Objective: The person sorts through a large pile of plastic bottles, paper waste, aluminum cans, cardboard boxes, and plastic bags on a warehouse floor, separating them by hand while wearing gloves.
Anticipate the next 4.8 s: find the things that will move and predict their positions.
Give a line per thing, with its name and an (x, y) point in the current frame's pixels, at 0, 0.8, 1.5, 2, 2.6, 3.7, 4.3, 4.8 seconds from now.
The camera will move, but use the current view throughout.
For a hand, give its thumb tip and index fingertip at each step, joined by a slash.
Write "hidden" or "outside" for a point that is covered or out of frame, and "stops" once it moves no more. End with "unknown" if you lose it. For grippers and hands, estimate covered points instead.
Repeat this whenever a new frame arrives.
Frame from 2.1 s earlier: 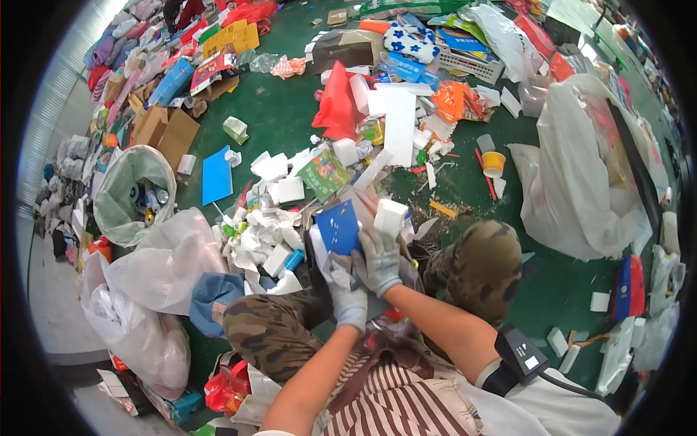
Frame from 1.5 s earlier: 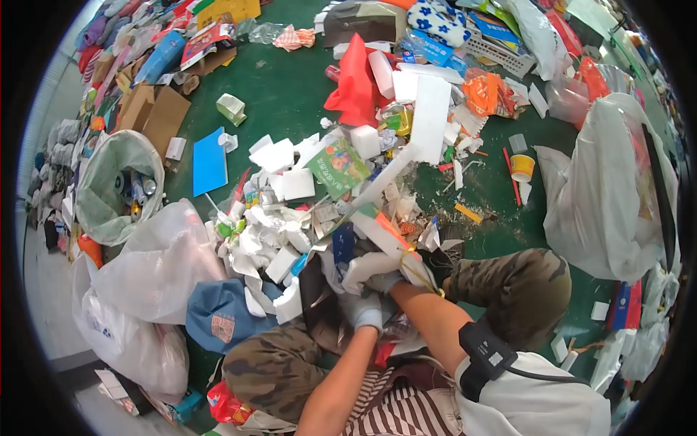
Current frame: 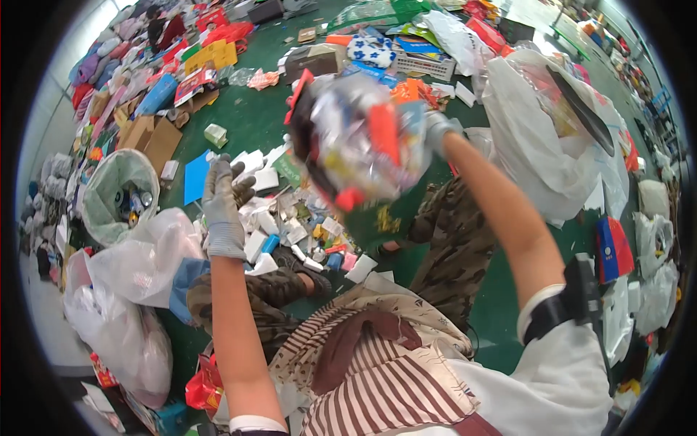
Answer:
green gift bag with yellow handles: (362, 153) (459, 191) (346, 150) (346, 150) (346, 150) (417, 164) (415, 153) (413, 157)
green children's book: (290, 167) (290, 167) (290, 167) (308, 152) (279, 199) (397, 112) (416, 125) (412, 125)
clear plastic bag: hidden hidden hidden (333, 181) (333, 181) (336, 136) (378, 163) (359, 165)
left hand: (222, 168)/(229, 163) (209, 342)/(216, 338) (274, 213)/(274, 212) (275, 209)/(278, 210) (276, 202)/(275, 201) (402, 132)/(401, 128) (393, 146)/(380, 131) (377, 150)/(367, 140)
right hand: (408, 122)/(404, 124) (482, 200)/(480, 199) (306, 157)/(312, 148) (312, 155)/(314, 153) (325, 165)/(320, 150) (445, 153)/(443, 141) (399, 149)/(416, 138) (401, 158)/(409, 144)

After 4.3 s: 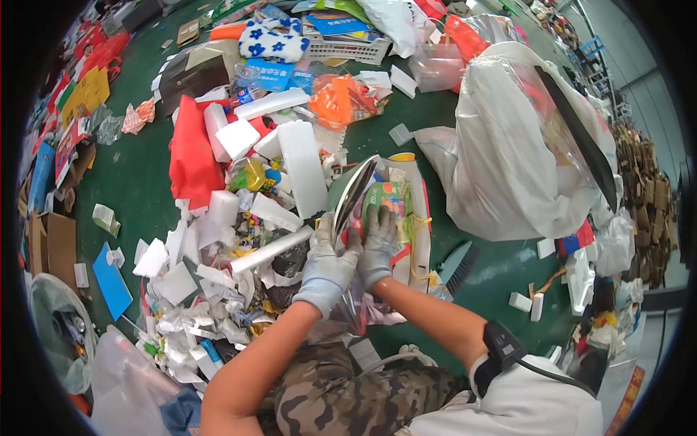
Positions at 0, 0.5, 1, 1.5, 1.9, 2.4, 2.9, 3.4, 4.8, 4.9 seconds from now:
green gift bag with yellow handles: (383, 240) (378, 241) (372, 254) (356, 248) (382, 260) (413, 265) (387, 256) (331, 271) stops
green children's book: (387, 209) (378, 207) (407, 230) (407, 230) (407, 230) (416, 255) (381, 252) hidden hidden hidden
red fabric tote bag: (194, 153) (194, 153) (194, 153) (194, 153) (194, 153) (194, 153) (194, 153) (193, 158) (148, 333) (154, 323)
yellow and silver can: (247, 174) (247, 174) (247, 174) (247, 174) (247, 174) (247, 174) (247, 174) (247, 174) (218, 207) (214, 211)
clear plastic bag: (346, 300) (322, 320) (379, 290) (388, 291) (430, 272) hidden hidden hidden hidden hidden
small colorful card: (438, 288) (438, 288) (438, 288) (431, 293) (452, 296) hidden hidden hidden hidden hidden
long white foam block: hidden hidden hidden hidden hidden hidden (175, 173) (170, 159) (161, 198) (161, 198)
left hand: (353, 248)/(323, 216) (333, 269)/(309, 243) (389, 233)/(372, 194) (316, 259)/(311, 251) (363, 306)/(353, 292) (400, 321)/(375, 309) (189, 335)/(193, 321) (214, 329)/(218, 323) (152, 369)/(158, 356) (162, 366)/(171, 356)
right hand: (354, 231)/(376, 206) (356, 234)/(364, 212) (360, 238)/(356, 222) (442, 289)/(454, 292) (443, 297)/(442, 298) (405, 304)/(405, 283) (373, 332)/(379, 301) (185, 187)/(203, 152) (222, 222)/(212, 191) (219, 222)/(205, 197)

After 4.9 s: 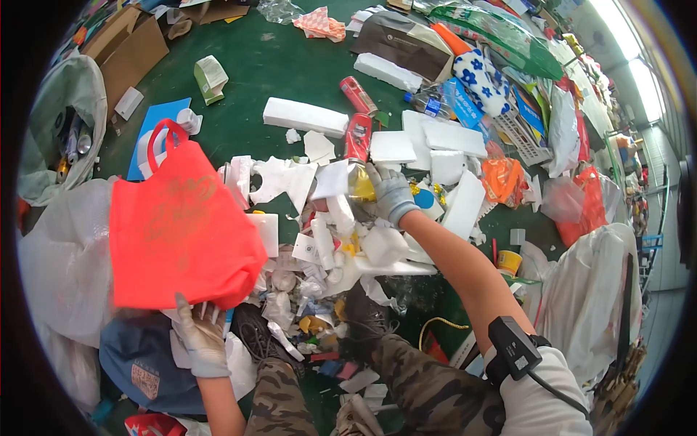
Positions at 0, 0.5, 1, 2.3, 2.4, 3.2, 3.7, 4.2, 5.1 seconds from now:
yellow and silver can: (363, 182) (278, 274) (276, 281) (295, 295) (294, 296) (271, 316) outside outside hidden
red soda can: (357, 137) (357, 137) (357, 137) (309, 98) (301, 105) (268, 273) outside hidden hidden
left hand: (174, 301)/(190, 291) (278, 277)/(249, 250) (278, 276)/(255, 257) (298, 301)/(279, 266) (297, 303)/(277, 266) (255, 324)/(249, 288) outside unknown
right hand: (367, 198)/(374, 164) (284, 281)/(280, 269) (300, 253)/(298, 239) (295, 114)/(323, 98) (292, 124)/(319, 110) (285, 309)/(273, 292) unknown

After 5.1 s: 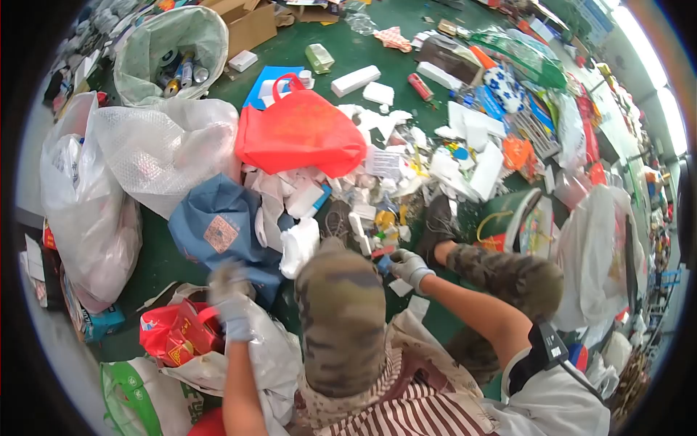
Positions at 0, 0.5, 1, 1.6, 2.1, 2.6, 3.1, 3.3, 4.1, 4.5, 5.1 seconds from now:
red fabric tote bag: (298, 133) (295, 133) (296, 55) (261, 84) stops
blue and white spray bottle: (320, 198) (320, 198) (320, 198) (320, 193) (317, 190) (322, 191) (354, 195) (352, 196) hidden hidden hidden
left hand: (238, 277)/(229, 262) (321, 206)/(300, 178) (310, 198)/(283, 185) (320, 200)/(307, 184) (313, 176)/(313, 178) (312, 180)/(317, 176) (341, 199)/(339, 190) (333, 216)/(331, 198) (219, 300)/(216, 300) (388, 262)/(378, 203) (266, 268)/(263, 253)
right hand: (389, 266)/(390, 260) (345, 126)/(341, 114) (318, 80)/(338, 59) (362, 173)/(362, 166) (361, 181)/(356, 175) (333, 177)/(334, 161) (344, 188)/(335, 193) (348, 187)/(341, 188) (210, 257)/(189, 211) (447, 246)/(445, 193) (605, 197)/(616, 190)

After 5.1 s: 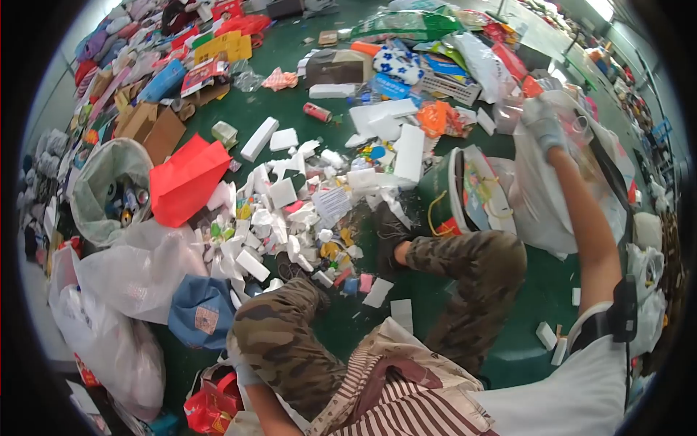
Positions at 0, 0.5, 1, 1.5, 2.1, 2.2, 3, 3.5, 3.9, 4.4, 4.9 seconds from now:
bunch of white papers: hidden hidden hidden hidden hidden hidden (235, 239) (211, 262) (224, 253) (242, 231) (226, 254)
handful of mixed scraps: hidden (305, 220) (305, 220) (295, 217) (265, 217) (269, 215) (269, 215) hidden hidden hidden hidden
left hand: (238, 333)/(234, 323) (286, 247)/(267, 233) (229, 226)/(217, 220) (281, 226)/(257, 213) (219, 243)/(212, 244) (240, 230)/(226, 229) (248, 249)/(246, 253) (226, 262)/(226, 266) (244, 258)/(247, 259) (254, 241)/(254, 243) (236, 259)/(237, 264)
right hand: (517, 116)/(529, 100) (309, 191)/(306, 170) (310, 192)/(301, 175) (296, 210)/(314, 192) (301, 215)/(306, 196) (324, 219)/(331, 199) (254, 251)/(249, 239) (263, 207)/(252, 205) (315, 191)/(314, 193) (562, 108)/(574, 98) (375, 159)/(380, 141)

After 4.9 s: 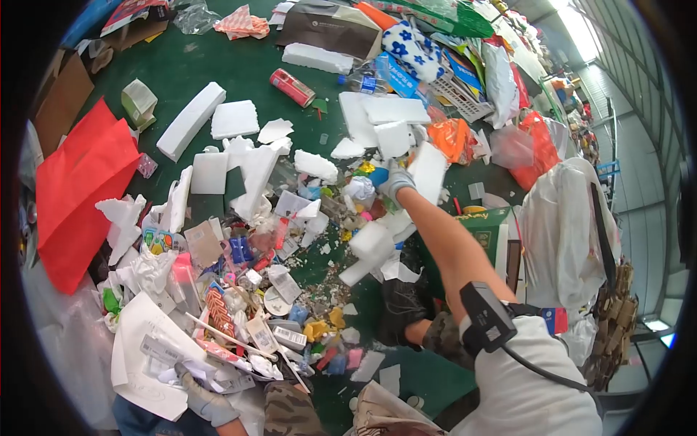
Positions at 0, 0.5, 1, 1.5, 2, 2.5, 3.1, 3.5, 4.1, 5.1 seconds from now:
green gift bag with yellow handles: (488, 245) (488, 245) (488, 245) (488, 245) (488, 245) (488, 245) (488, 245) (488, 245) (488, 245) (472, 269)
bunch of white papers: (158, 354) (177, 329) (180, 330) (172, 343) (160, 343) (175, 341) (180, 339) (177, 345) (173, 326) hidden
brown cardboard cutout: hidden hidden hidden hidden hidden hidden (238, 161) (218, 182) (213, 360) hidden
blue and gold party hat: (377, 177) (284, 252) (240, 298) hidden hidden hidden hidden hidden hidden hidden
left hand: (180, 370)/(178, 362) (203, 347)/(206, 344) (206, 347)/(208, 338) (200, 352)/(193, 347) (192, 358)/(191, 345) (201, 353)/(204, 348) (210, 351)/(201, 346) (205, 354)/(198, 350) (210, 359)/(212, 343) (252, 351)/(255, 342)
right hand: (374, 185)/(384, 159) (273, 280)/(272, 265) (252, 302)/(247, 289) (254, 227)/(265, 210) (212, 358)/(203, 329) (211, 215)/(184, 198) (240, 145)/(239, 138) (220, 174)/(223, 162) (216, 368)/(206, 354) (501, 281)/(510, 257)

